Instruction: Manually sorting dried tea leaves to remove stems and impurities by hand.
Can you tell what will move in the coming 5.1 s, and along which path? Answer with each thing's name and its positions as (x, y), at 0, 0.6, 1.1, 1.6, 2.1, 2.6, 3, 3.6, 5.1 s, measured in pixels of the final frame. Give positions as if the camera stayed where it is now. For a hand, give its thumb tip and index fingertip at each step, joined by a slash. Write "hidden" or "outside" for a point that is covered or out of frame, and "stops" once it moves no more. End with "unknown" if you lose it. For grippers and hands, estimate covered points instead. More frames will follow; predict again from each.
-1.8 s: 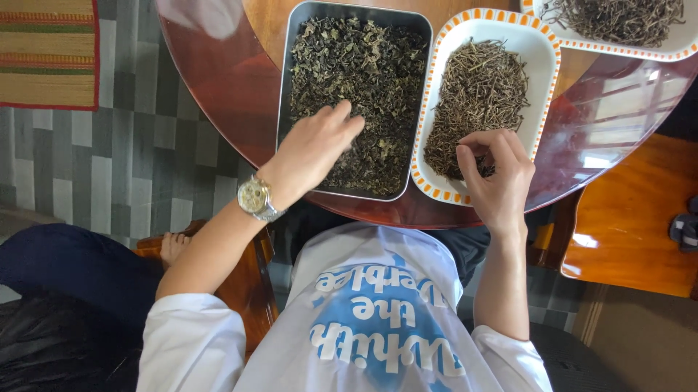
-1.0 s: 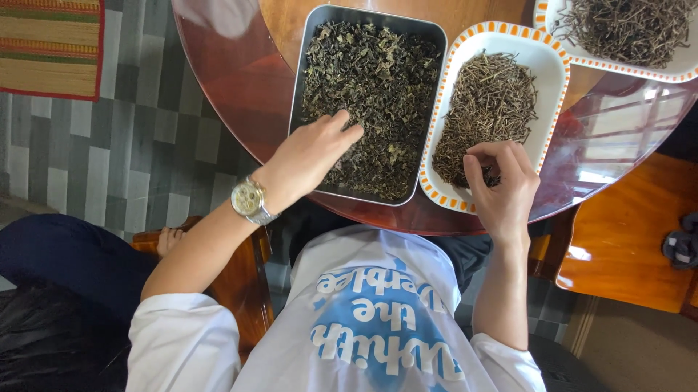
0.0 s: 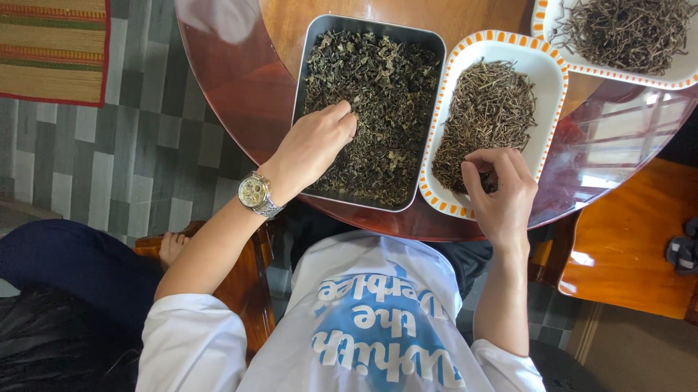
small dried tea stem: hidden (341, 146) (360, 166) hidden hidden hidden hidden hidden hidden
left hand: (347, 138)/(343, 135) (350, 149)/(351, 152) (360, 173)/(360, 170) (356, 147)/(353, 124) (348, 146)/(353, 134) (354, 92)/(361, 86) (341, 102)/(339, 97) (346, 104)/(344, 100) (312, 133)/(322, 128)
right hand: (469, 158)/(469, 159) (407, 163)/(409, 157) (366, 163)/(372, 164) (464, 158)/(466, 157) (475, 158)/(476, 159) (473, 156)/(473, 158) (472, 156)/(472, 160) (468, 157)/(469, 160) (465, 159)/(466, 160)

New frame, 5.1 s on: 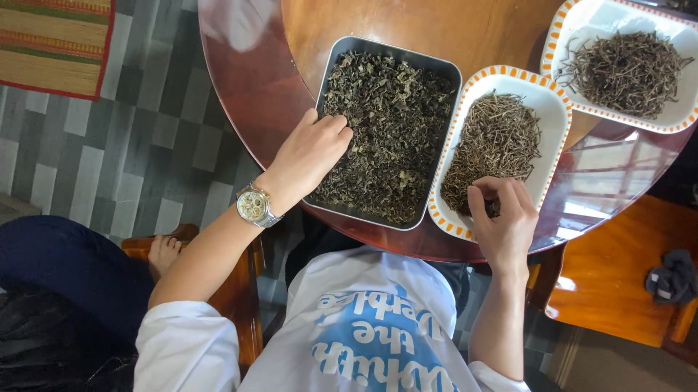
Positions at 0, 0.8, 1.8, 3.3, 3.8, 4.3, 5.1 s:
left hand: (328, 148)/(338, 144) (373, 181)/(375, 184) (360, 146)/(366, 135) (357, 150)/(361, 140) (354, 150)/(354, 150) (358, 155)/(355, 153) (364, 158)/(369, 157)
right hand: (474, 185)/(476, 186) (391, 189)/(395, 182) (415, 202)/(416, 195) (481, 190)/(481, 189) stops

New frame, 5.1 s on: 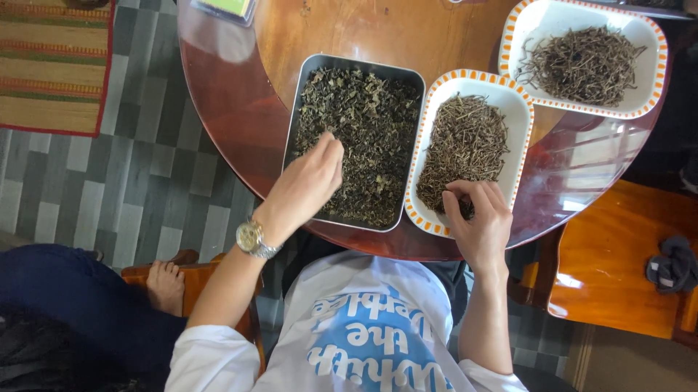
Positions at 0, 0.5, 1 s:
small dried tea stem: (332, 134) (438, 192) hidden
left hand: (336, 165)/(341, 164) (426, 202)/(432, 200) (392, 198)/(391, 186)
right hand: (447, 190)/(450, 186) (441, 199)/(445, 200) (453, 194)/(454, 197)

